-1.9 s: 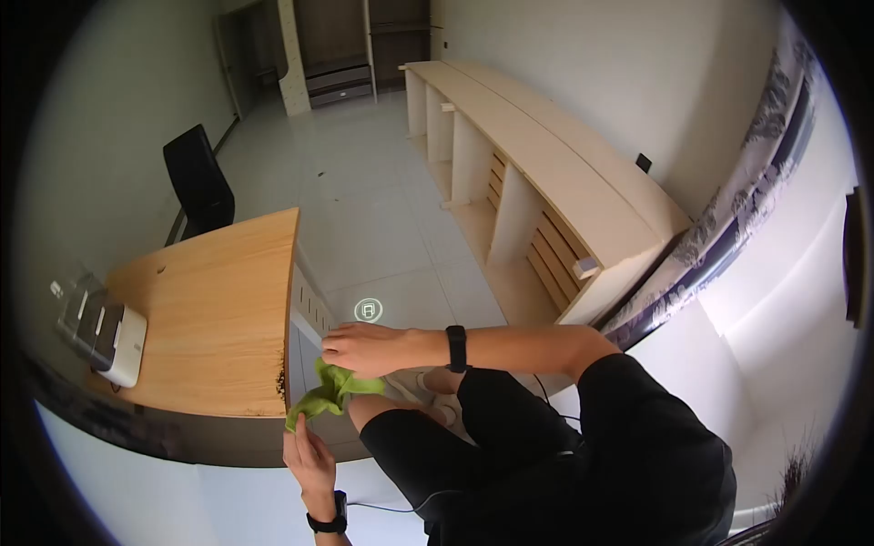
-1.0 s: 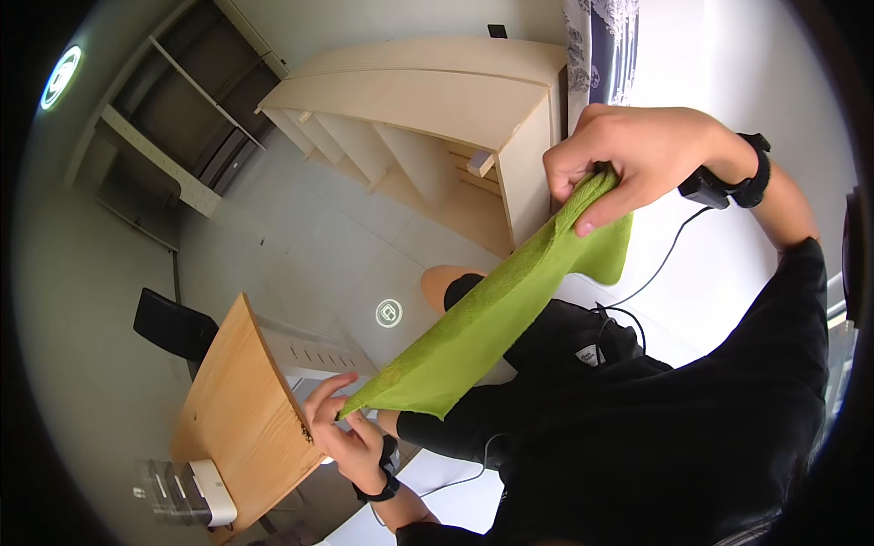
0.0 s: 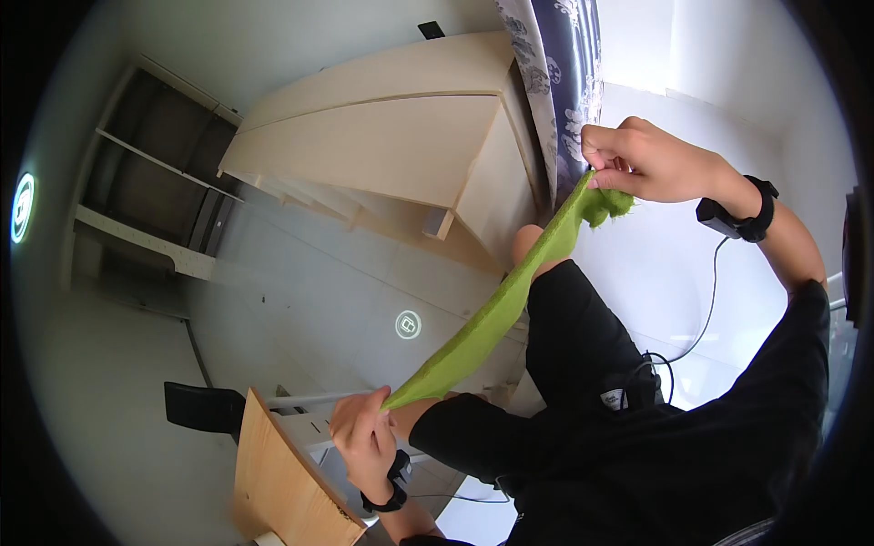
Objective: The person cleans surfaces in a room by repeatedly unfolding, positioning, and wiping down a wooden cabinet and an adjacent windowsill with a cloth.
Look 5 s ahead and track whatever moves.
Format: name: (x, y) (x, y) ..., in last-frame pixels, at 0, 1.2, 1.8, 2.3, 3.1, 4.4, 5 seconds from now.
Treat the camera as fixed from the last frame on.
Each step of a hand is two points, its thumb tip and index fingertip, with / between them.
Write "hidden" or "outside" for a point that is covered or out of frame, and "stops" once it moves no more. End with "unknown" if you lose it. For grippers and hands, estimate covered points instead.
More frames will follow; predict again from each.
green cleaning cloth: (503, 308) (484, 196) (453, 157) (454, 145) (481, 193) (449, 261) (435, 267)
left hand: (381, 407)/(384, 392) (413, 270)/(402, 248) (457, 184)/(434, 165) (466, 166)/(443, 146) (478, 239)/(472, 231) (355, 325)/(351, 314) (325, 329)/(320, 316)
right hand: (595, 183)/(615, 168) (543, 107)/(536, 103) (460, 139)/(456, 118) (458, 124)/(457, 105) (502, 154)/(491, 144) (549, 180)/(541, 177) (532, 182)/(534, 183)

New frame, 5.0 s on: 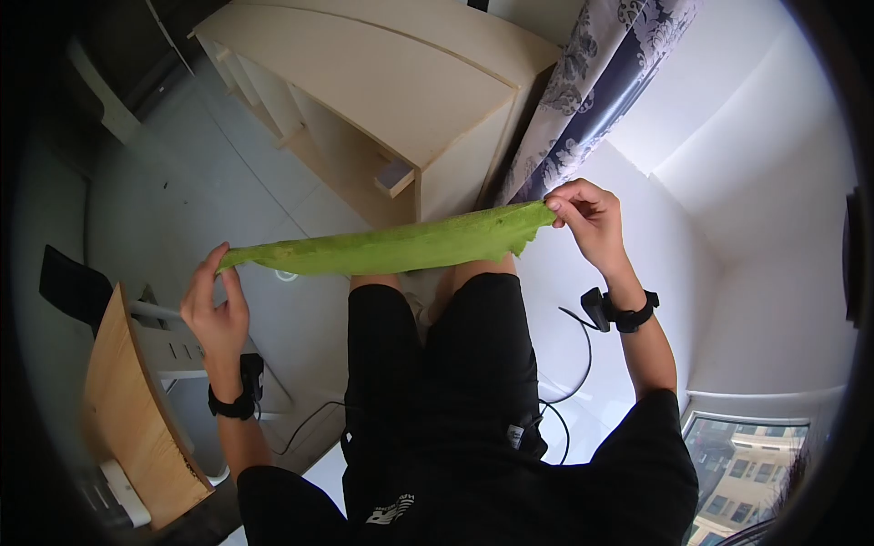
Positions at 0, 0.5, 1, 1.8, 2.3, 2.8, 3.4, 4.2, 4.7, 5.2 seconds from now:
green cleaning cloth: (399, 247) (387, 227) (403, 221) (406, 229) (419, 220) (431, 139) (421, 99) (442, 98) (420, 123) (380, 92)
left hand: (223, 266)/(223, 248) (204, 225)/(204, 204) (213, 220)/(215, 199) (242, 231)/(247, 207) (274, 245)/(285, 219) (302, 107)/(313, 88) (406, 120)/(383, 99) (445, 127)/(430, 103) (416, 151)/(410, 129) (377, 111)/(366, 93)
right hand: (549, 203)/(548, 205) (552, 194)/(541, 193) (562, 192)/(543, 182) (565, 186)/(561, 181) (570, 157)/(572, 157) (550, 58)/(547, 60) (454, 87)/(469, 72) (449, 99)/(456, 83) (430, 131)/(435, 115) (392, 99)/(395, 84)

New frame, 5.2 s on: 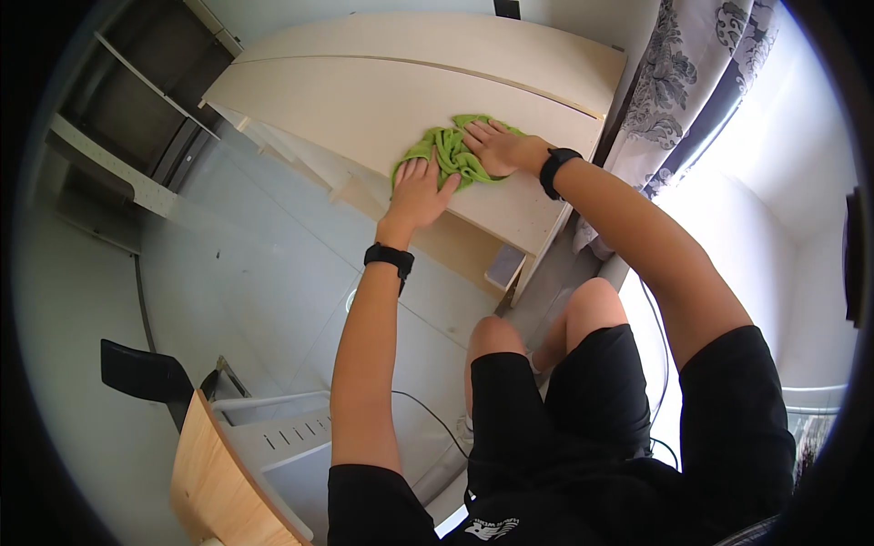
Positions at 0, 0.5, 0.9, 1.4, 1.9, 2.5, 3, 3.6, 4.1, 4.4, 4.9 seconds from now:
green cleaning cloth: (449, 152) (441, 115) (508, 118) (563, 168) (467, 171) (402, 129) (398, 129) (475, 166) (564, 180) (578, 190) (580, 200)
left hand: (455, 178)/(433, 154) (454, 136)/(428, 121) (528, 144)/(497, 128) (580, 210)/(556, 179) (458, 186)/(445, 161) (394, 140)/(378, 128) (395, 141)/(376, 130) (470, 191)/(446, 171) (585, 233)/(570, 195) (578, 260)/(583, 216) (565, 261)/(576, 224)
right hand: (467, 159)/(462, 135) (458, 117)/(449, 104) (524, 120)/(512, 99) (576, 172)/(573, 147) (486, 198)/(484, 171) (412, 130)/(411, 113) (410, 133)/(410, 116) (487, 174)/(483, 150) (568, 151)/(570, 128) (581, 159)/(590, 133) (588, 177)/(600, 148)

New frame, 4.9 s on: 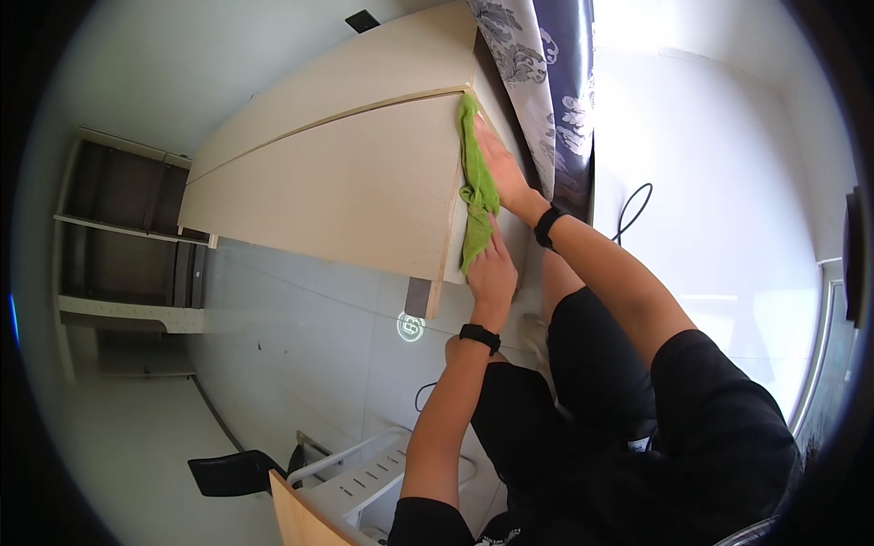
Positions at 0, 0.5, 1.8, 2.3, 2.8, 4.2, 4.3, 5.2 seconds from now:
green cleaning cloth: (478, 188) (489, 225) (397, 168) (444, 186) (480, 188) (745, 378) (760, 400) (723, 330)
left hand: (499, 251)/(486, 215) (501, 274)/(489, 238) (377, 205)/(344, 197) (469, 253)/(454, 214) (458, 253)/(451, 228) (651, 386)/(654, 379) (674, 398)/(679, 393) (638, 298)/(637, 292)
right hand: (475, 161)/(470, 125) (511, 209)/(512, 199) (409, 135)/(417, 106) (440, 143)/(449, 111) (479, 155)/(466, 129) (794, 376)/(801, 369) (802, 405)/(810, 400) (776, 335)/(778, 330)

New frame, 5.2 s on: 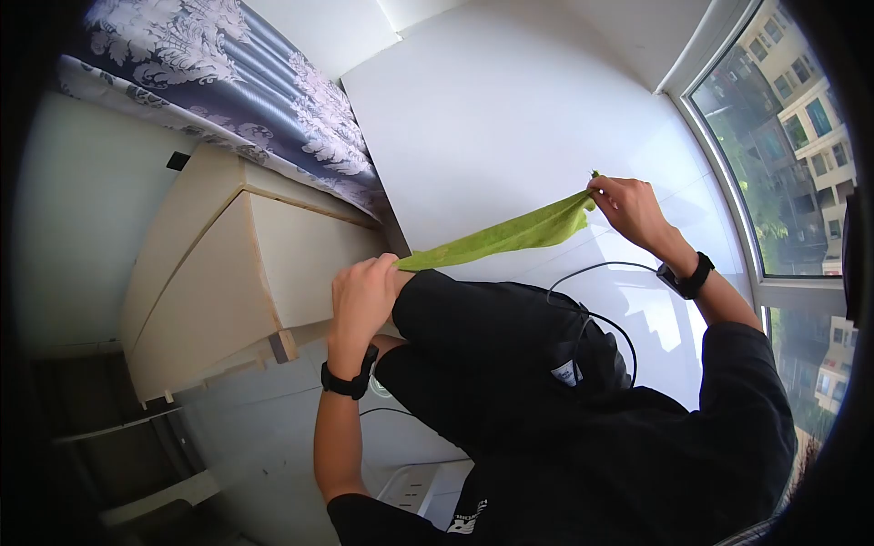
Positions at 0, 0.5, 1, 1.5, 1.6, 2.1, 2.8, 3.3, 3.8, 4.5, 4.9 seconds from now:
green cleaning cloth: (505, 236) (478, 212) (470, 213) (459, 192) (452, 181) (425, 146) (395, 108) (390, 100) (394, 112) (436, 188) (444, 264)
left hand: (391, 267)/(392, 262) (401, 227)/(401, 227) (433, 247)/(433, 222) (443, 221)/(429, 197) (442, 217)/(425, 189) (418, 170)/(400, 149) (388, 124)/(376, 111) (387, 114)/(374, 103) (396, 133)/(387, 121) (421, 218)/(420, 220) (416, 299)/(411, 300)
right hand: (594, 195)/(595, 189) (513, 217)/(496, 201) (497, 220)/(478, 208) (480, 192)/(464, 181) (473, 184)/(457, 173) (439, 151)/(425, 141) (406, 109)/(394, 102) (394, 95)/(387, 86) (397, 113)/(387, 105) (448, 217)/(432, 212) (454, 220)/(441, 223)

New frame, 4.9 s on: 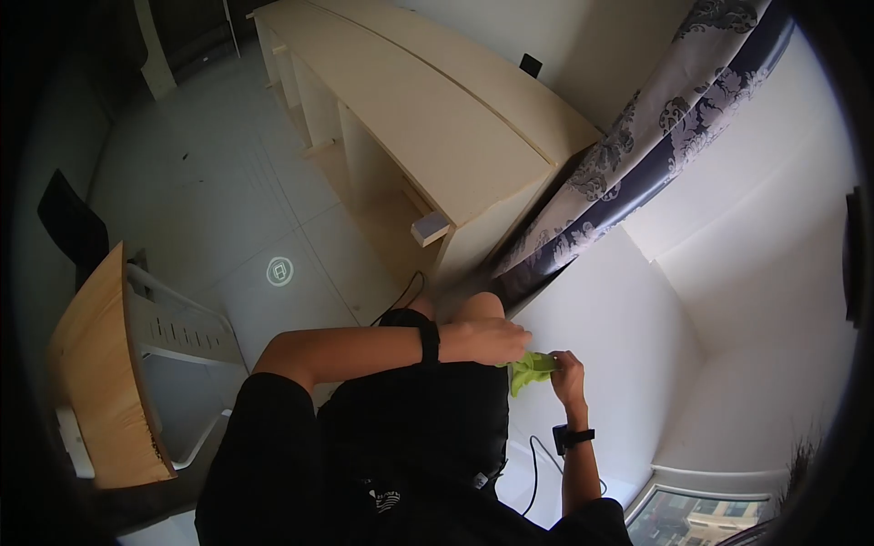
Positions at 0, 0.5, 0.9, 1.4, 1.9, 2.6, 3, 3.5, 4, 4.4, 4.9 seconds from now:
green cleaning cloth: (530, 369) (457, 341) (438, 336) (425, 317) (422, 297) (435, 200) (463, 183) (499, 162) (505, 155) (476, 174) (452, 170)
left hand: (508, 355)/(505, 350) (389, 312)/(395, 300) (361, 337)/(355, 326) (329, 296)/(326, 287) (285, 284)/(287, 285) (407, 203)/(397, 154) (453, 209)/(460, 175) (495, 187)/(495, 162) (504, 182)/(503, 156) (472, 204)/(476, 174) (443, 194)/(443, 160)
right hand: (555, 365)/(552, 356) (504, 350)/(498, 337) (528, 333)/(530, 328) (547, 314)/(546, 309) (531, 296)/(532, 292) (474, 185)/(484, 169) (479, 183)/(487, 166) (514, 164)/(521, 152) (517, 164)/(523, 151) (483, 185)/(495, 168) (452, 182)/(463, 161)

